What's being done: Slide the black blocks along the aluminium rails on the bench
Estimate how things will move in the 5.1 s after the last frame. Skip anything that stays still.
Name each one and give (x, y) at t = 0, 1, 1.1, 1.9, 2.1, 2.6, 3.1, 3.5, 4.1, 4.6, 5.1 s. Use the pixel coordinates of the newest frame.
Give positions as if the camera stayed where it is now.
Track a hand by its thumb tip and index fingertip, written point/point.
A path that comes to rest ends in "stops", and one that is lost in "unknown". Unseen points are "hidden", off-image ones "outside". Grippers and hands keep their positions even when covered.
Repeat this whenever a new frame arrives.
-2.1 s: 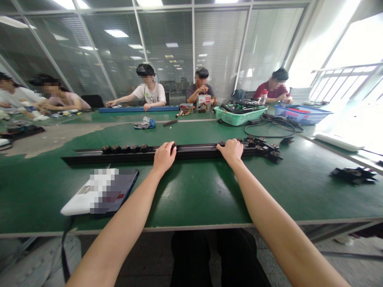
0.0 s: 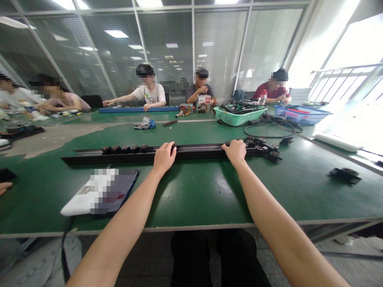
black roller block: (229, 143) (230, 144) (230, 144) (232, 144) (232, 143) (232, 143) (233, 143) (234, 143) (238, 142) stops
right hand: (225, 145)/(231, 146) (226, 145)/(235, 145) (226, 145)/(234, 145) (228, 144)/(234, 143) (229, 144)/(234, 143) (230, 145)/(233, 142) (230, 144)/(235, 143) (229, 145)/(236, 143) (233, 144)/(237, 143) (234, 144)/(239, 143) (234, 145)/(242, 145)

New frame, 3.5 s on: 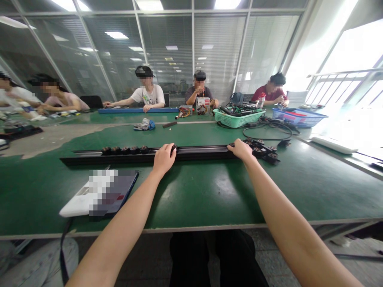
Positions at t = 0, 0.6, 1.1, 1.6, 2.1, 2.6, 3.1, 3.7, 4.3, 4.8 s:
right hand: (229, 147)/(235, 145) (232, 146)/(236, 145) (233, 146)/(238, 145) (233, 147)/(241, 147) (235, 147)/(244, 147) (236, 147)/(244, 147) stops

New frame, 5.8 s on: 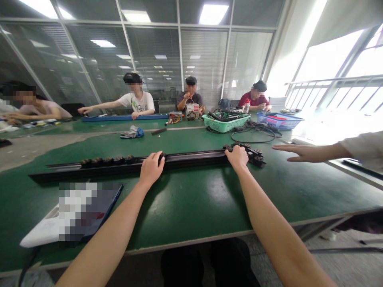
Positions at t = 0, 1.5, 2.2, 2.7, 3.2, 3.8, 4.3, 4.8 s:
black roller block: (228, 148) (236, 148) (236, 149) (236, 149) (239, 149) (242, 150) (245, 149) hidden
right hand: (227, 151)/(233, 151) (234, 150)/(239, 151) (233, 151)/(240, 153) (233, 151)/(242, 153) (238, 151)/(243, 151) (241, 151)/(245, 151) (249, 152)/(253, 149) (230, 143)/(230, 136)

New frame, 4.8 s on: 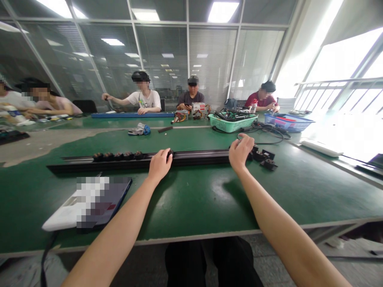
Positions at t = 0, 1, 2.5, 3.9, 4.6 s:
black roller block: (170, 153) (170, 153) (176, 155) (179, 155) (184, 155)
black roller block: (138, 155) hidden (169, 156) (171, 156) (168, 155)
left hand: (170, 155)/(170, 150) (153, 152)/(150, 150) (168, 155)/(171, 155) stops
right hand: (237, 143)/(237, 135) (181, 170)/(180, 159) (177, 156)/(181, 155) (178, 155)/(182, 153) (181, 155)/(185, 154)

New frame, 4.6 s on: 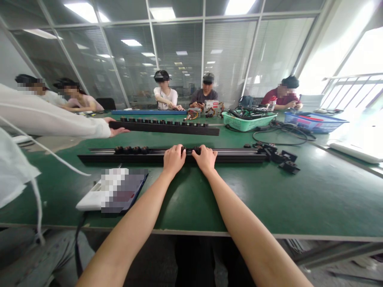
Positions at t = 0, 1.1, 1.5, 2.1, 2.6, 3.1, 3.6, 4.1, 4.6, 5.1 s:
black roller block: (198, 151) (201, 151) (201, 150) (202, 150) (203, 150) (204, 151) (204, 150) (205, 150) (204, 150) (206, 153)
right hand: (194, 150)/(199, 150) (197, 151)/(202, 150) (198, 151)/(202, 151) (200, 151)/(204, 150) (200, 151)/(203, 150) (202, 151)/(204, 150) stops

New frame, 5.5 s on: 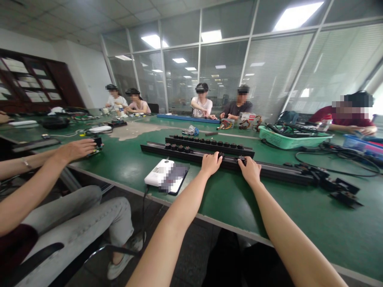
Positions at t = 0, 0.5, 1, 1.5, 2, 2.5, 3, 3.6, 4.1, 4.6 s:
black roller block: (219, 155) (221, 154) (223, 155) (225, 157) (227, 156) stops
left hand: (221, 157)/(218, 155) (223, 156)/(220, 154) (225, 156)/(222, 153) (227, 159)/(224, 153) (229, 158)/(228, 154) (229, 159)/(228, 153) (230, 159)/(229, 154) (229, 159)/(229, 155) (230, 158)/(228, 155) (232, 156)/(228, 156)

